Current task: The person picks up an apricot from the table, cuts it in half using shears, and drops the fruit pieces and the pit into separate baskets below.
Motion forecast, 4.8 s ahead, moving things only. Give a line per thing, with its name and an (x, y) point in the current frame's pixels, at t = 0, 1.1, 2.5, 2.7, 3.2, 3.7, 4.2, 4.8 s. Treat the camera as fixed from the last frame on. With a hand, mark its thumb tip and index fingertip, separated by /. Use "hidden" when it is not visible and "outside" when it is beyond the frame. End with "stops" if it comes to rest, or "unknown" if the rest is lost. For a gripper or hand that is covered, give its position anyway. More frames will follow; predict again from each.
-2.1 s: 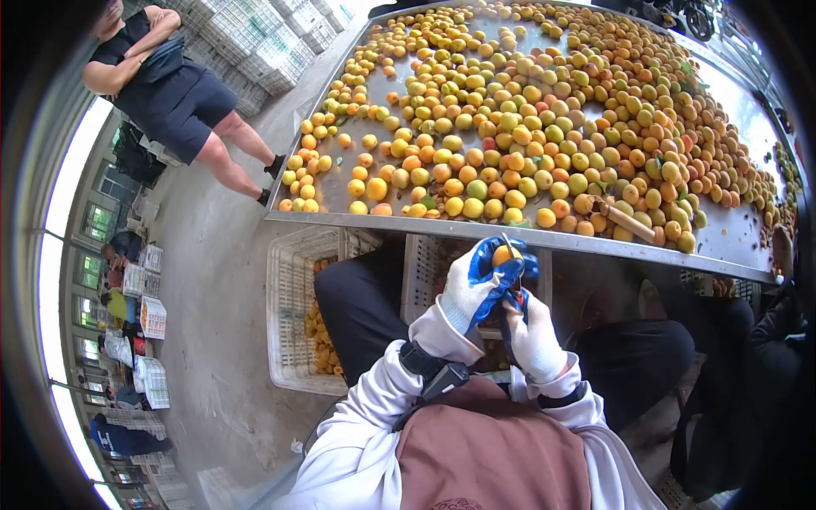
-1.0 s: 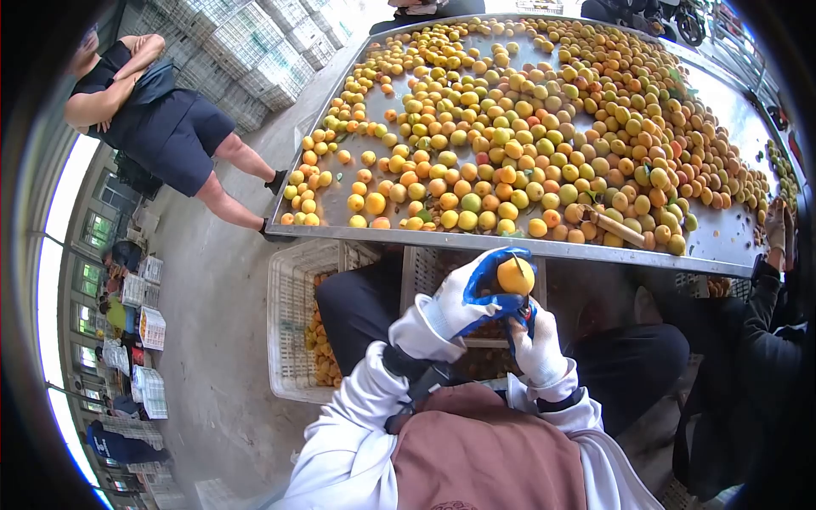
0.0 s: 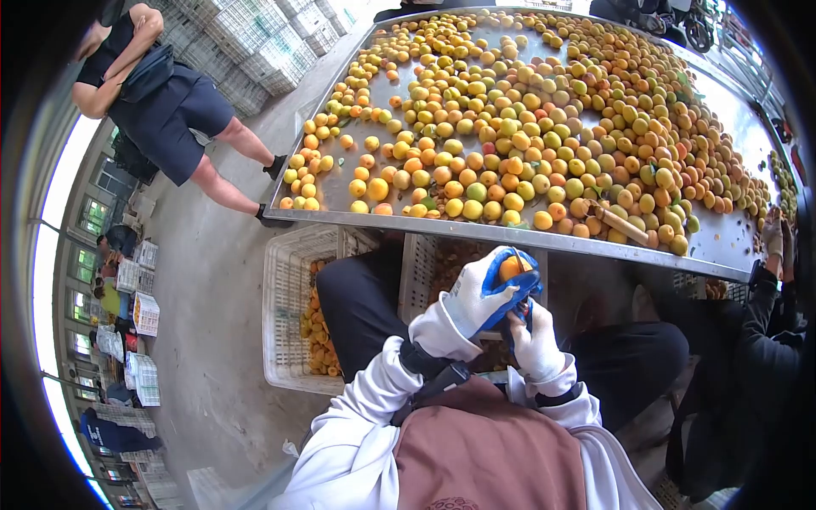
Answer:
curved-blade cutter with red and black handle: (525, 301) (650, 285) hidden hidden (580, 323) (490, 307) (578, 260) (586, 251)
yellow-orange apricot: (514, 269) (480, 292) hidden hidden (559, 323) (473, 324) (478, 298) (500, 279)
left hand: (528, 279)/(527, 266) (483, 277)/(500, 270) (378, 232)/(381, 214) (420, 245)/(424, 222) (501, 313)/(507, 301) (481, 314)/(496, 304) (477, 276)/(498, 287) (498, 265)/(507, 268)
right hand: (510, 312)/(500, 303) (640, 283)/(617, 276) (552, 330)/(560, 336) (555, 324)/(560, 331) (565, 319)/(561, 325) (479, 328)/(486, 317) (559, 242)/(539, 244) (575, 226)/(555, 229)

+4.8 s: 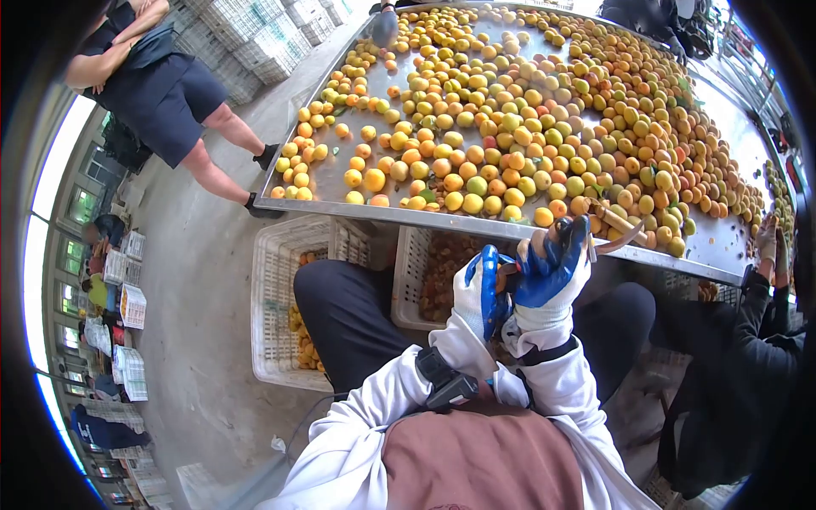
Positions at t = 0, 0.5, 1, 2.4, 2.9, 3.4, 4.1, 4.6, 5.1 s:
curved-blade cutter with red and black handle: (594, 250) (587, 247) (581, 246) (554, 244) (532, 248) (510, 240) (495, 249) (487, 259) (491, 261)
yellow-orange apricot: (505, 275) (503, 273) (496, 269) (485, 277) (435, 250) hidden hidden hidden hidden
large yellow apricot: (374, 180) (374, 180) (374, 180) (374, 180) (374, 180) (374, 180) (395, 171) (453, 207) (474, 226)
left hand: (503, 261)/(511, 264) (493, 252)/(503, 257) (484, 252)/(499, 260) (476, 251)/(490, 264) (424, 232)/(436, 227) (342, 190)/(324, 175) (396, 185)/(391, 149) (444, 214)/(445, 178) (471, 233)/(473, 200)
right hand: (584, 224)/(564, 227) (578, 223)/(558, 223) (567, 224)/(547, 232) (535, 227)/(517, 244) (507, 243)/(500, 253) (500, 257)/(502, 239) (489, 267)/(489, 254) (482, 275)/(481, 260) (483, 277)/(480, 263)

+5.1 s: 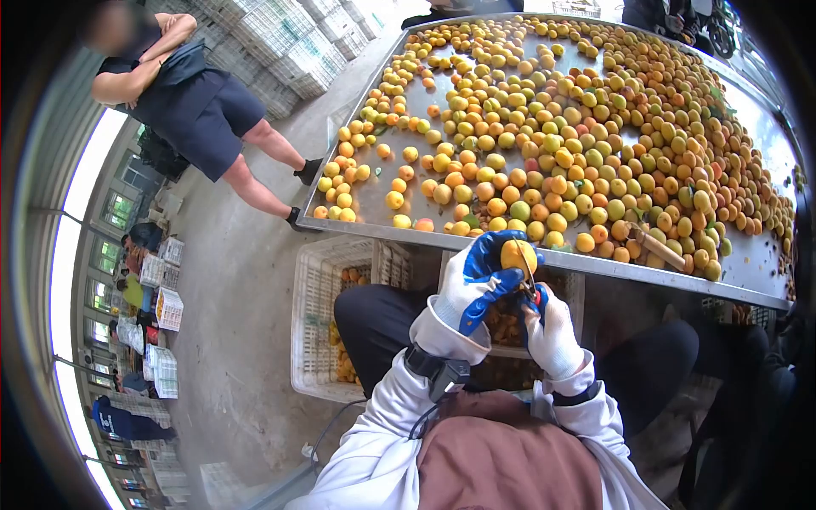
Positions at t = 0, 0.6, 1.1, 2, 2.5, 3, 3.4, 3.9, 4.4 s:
curved-blade cutter with red and black handle: (533, 292) (539, 296) (539, 298) hidden hidden (565, 277) (560, 286) (568, 282) (599, 289)
large yellow apricot: (518, 258) (530, 265) (529, 266) hidden hidden hidden (544, 302) stops
left hand: (515, 269)/(517, 234) (524, 260)/(536, 250) (534, 276)/(530, 245) (536, 253)/(538, 263) (507, 258)/(508, 264) (504, 257)/(501, 248) (547, 312)/(537, 283) (552, 319)/(541, 272) (565, 292)/(567, 273)
right hand: (525, 308)/(522, 294) (534, 307)/(526, 295) (524, 310)/(526, 302) (535, 302)/(528, 294) (515, 308)/(505, 293) (556, 286)/(551, 272) (550, 285)/(528, 288) (551, 289)/(541, 284) (577, 294)/(579, 280)

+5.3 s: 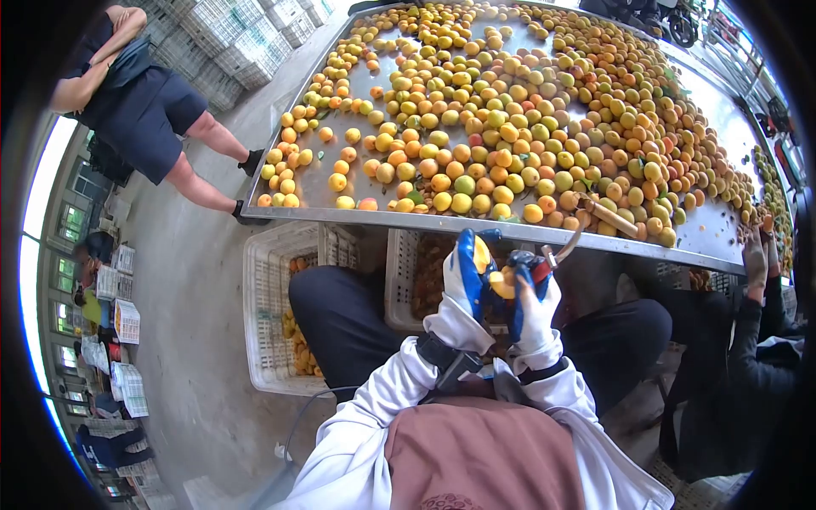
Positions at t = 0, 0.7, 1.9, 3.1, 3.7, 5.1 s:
curved-blade cutter with red and black handle: (549, 263) (528, 264) (624, 278) (568, 275) (509, 274) (499, 273)
large yellow apricot: (495, 272) (494, 283) (525, 300) (492, 289) (361, 240) hidden
left hand: (466, 237)/(489, 243) (489, 260)/(507, 266) (531, 310)/(535, 293) (499, 297)/(501, 280) (370, 245)/(357, 218) (460, 231)/(466, 195)
right hand: (516, 273)/(518, 260) (510, 276)/(511, 253) (617, 262)/(596, 275) (563, 270)/(552, 271) (503, 285)/(510, 273) (494, 291)/(497, 274)

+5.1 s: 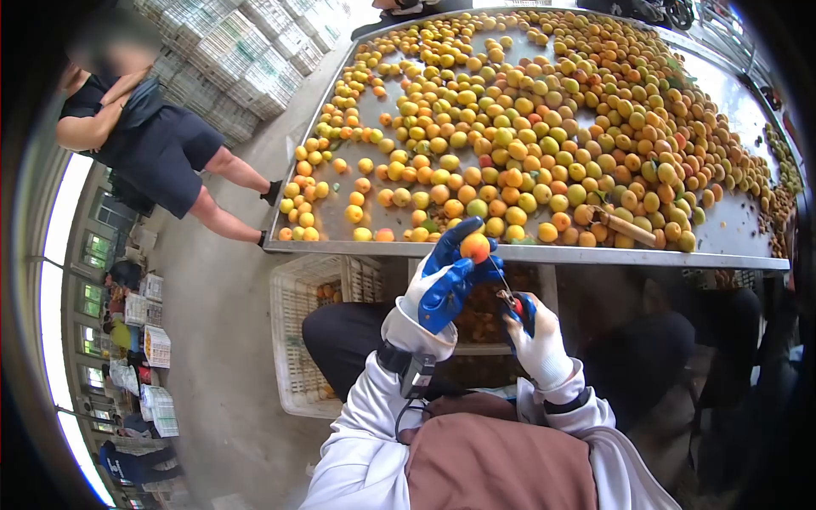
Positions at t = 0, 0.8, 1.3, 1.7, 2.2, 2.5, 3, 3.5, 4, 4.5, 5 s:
curved-blade cutter with red and black handle: (511, 300) (519, 306) (517, 313) (519, 316) (527, 307) (532, 310) (532, 309) (521, 310) (550, 294) (547, 306) (505, 308)
small red-blushed apricot: (474, 247) (490, 270) (489, 274) (497, 278) (521, 281) (526, 280) (531, 281) (527, 284) (527, 313) (511, 299) (490, 275)
left hand: (466, 264)/(472, 225) (487, 272)/(494, 254) (491, 282)/(494, 257) (503, 289)/(504, 264) (523, 288)/(527, 272) (527, 279)/(534, 270) (530, 278)/(537, 283) (518, 276)/(529, 286) (538, 325)/(528, 299) (487, 274)/(509, 281) (478, 281)/(506, 279)
right hand: (507, 318)/(510, 301) (511, 322)/(512, 316) (511, 332)/(511, 324) (510, 333)/(510, 322) (514, 321)/(512, 310) (519, 320)/(516, 314) (524, 319)/(517, 312) (513, 321)/(498, 324) (541, 304)/(528, 295) (520, 316)/(527, 296) (494, 323)/(502, 304)

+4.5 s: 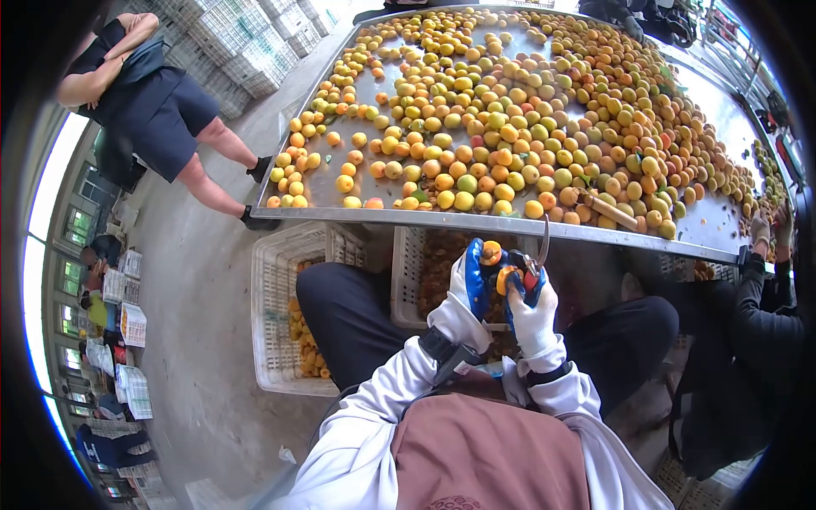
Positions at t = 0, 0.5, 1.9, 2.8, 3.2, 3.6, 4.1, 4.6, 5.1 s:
curved-blade cutter with red and black handle: (534, 272) (493, 274) (607, 270) (588, 257) (581, 256) (566, 251) (519, 265) (516, 260) (490, 272)
small red-blushed apricot: (498, 265) (479, 244) (526, 294) (518, 294) (512, 294) (492, 263) hidden hidden hidden
left hand: (475, 242)/(497, 250) (467, 248)/(494, 248) (520, 274)/(530, 286) (518, 279)/(518, 292) (505, 272)/(514, 279) (485, 244)/(497, 255) (498, 258)/(499, 231) (493, 252)/(491, 234) (290, 227)/(282, 224)
right hand: (509, 280)/(515, 262) (482, 288)/(489, 271) (594, 258)/(584, 261) (575, 241)/(565, 254) (571, 239)/(557, 254) (551, 238)/(540, 254) (497, 269)/(496, 266) (492, 270)/(492, 259) (482, 283)/(491, 282)

